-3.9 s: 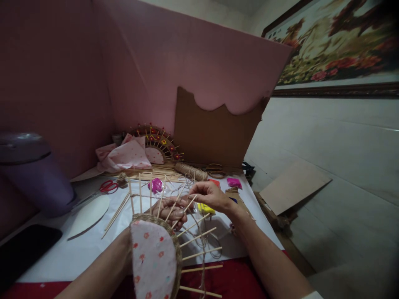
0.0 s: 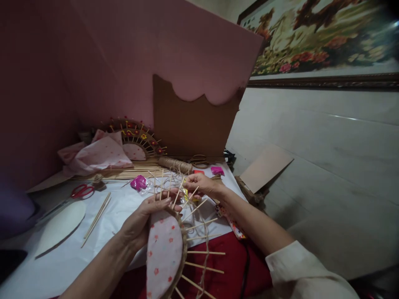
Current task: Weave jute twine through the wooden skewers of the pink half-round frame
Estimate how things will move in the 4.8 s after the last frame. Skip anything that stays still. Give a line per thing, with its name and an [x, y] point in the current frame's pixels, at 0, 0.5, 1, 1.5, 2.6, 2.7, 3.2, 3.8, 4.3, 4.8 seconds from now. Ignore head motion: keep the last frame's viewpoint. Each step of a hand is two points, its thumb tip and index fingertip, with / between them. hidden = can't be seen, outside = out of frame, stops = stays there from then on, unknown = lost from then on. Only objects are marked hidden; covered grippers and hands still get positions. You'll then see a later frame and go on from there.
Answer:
pink half-round frame with wooden skewers: [169, 249] [166, 251] [164, 256] [166, 255] [169, 256] [169, 256] [169, 256] stops
jute twine strand: [184, 185] [180, 186] [177, 185] [181, 185] [180, 188] [180, 188] [180, 187] [175, 189] [175, 188] [181, 181]
left hand: [173, 202]/[177, 192] [173, 206]/[180, 193] [174, 209]/[181, 199] [177, 209]/[181, 198] [174, 197]/[174, 199] [173, 197]/[175, 200] [175, 197]/[176, 199] [176, 196]/[178, 195] [176, 197]/[182, 200] [176, 197]/[179, 201]
right hand: [184, 184]/[189, 188] [174, 190]/[179, 193] [173, 194]/[179, 194] [178, 192]/[183, 193] [179, 194]/[185, 194] [179, 193]/[184, 194] [177, 191]/[183, 192] [173, 196]/[180, 195] [173, 198]/[180, 196] [182, 179]/[184, 177]

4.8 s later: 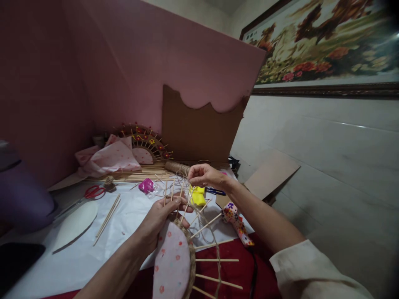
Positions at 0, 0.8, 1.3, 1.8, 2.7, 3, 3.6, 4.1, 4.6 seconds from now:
jute twine strand: [189, 184] [177, 184] [177, 183] [180, 176] [167, 189] [168, 188] [177, 177] [175, 180] [169, 179]
left hand: [184, 199]/[187, 203] [185, 200]/[185, 203] [185, 201]/[185, 202] [185, 201]/[184, 203] [186, 202]/[193, 211] [186, 202]/[189, 208] [185, 201]/[186, 203] stops
right hand: [190, 182]/[192, 180] [177, 185]/[179, 181] [177, 185]/[180, 180] [181, 175]/[184, 171] [166, 195]/[168, 188] [168, 192]/[170, 187] [175, 177]/[180, 171] [173, 180]/[178, 174] [166, 179]/[172, 173]

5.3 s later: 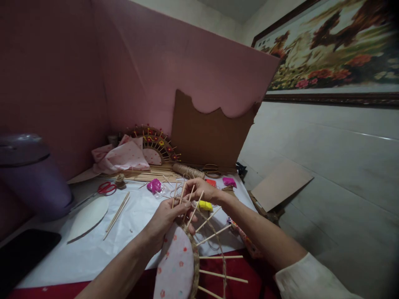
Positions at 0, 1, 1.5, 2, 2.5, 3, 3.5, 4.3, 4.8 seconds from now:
jute twine strand: [185, 193] [165, 194] [186, 199] [188, 196] [190, 194] stops
left hand: [192, 204]/[194, 213] [196, 207]/[197, 212] [194, 206]/[194, 209] [193, 202]/[193, 206] [188, 204]/[188, 202] stops
right hand: [182, 202]/[185, 197] [166, 197]/[169, 193] [189, 199]/[190, 204] [191, 194]/[191, 199] [194, 191]/[193, 194] stops

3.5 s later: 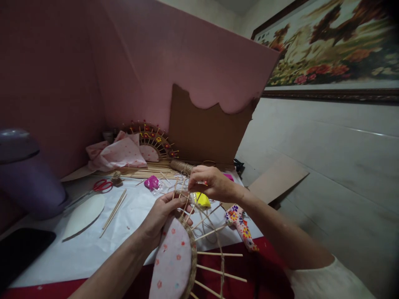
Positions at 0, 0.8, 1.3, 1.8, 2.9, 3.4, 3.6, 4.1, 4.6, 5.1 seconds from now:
jute twine strand: [189, 190] [190, 189] [189, 190] [189, 189] [184, 176] [187, 197] [187, 197] [188, 197] [193, 199] [191, 200]
floral-patterned hot glue gun: [239, 222] [239, 222] [239, 222] [239, 222] [239, 222] [239, 222] [239, 222] [239, 222] [240, 219] [258, 204]
right hand: [192, 188]/[192, 192] [192, 187]/[192, 190] [190, 188]/[193, 192] [191, 185]/[193, 189] [191, 174]/[185, 175] [191, 201]/[190, 201] [191, 200]/[189, 199] [193, 198]/[191, 198] [239, 223]/[244, 214] [251, 210]/[254, 206]

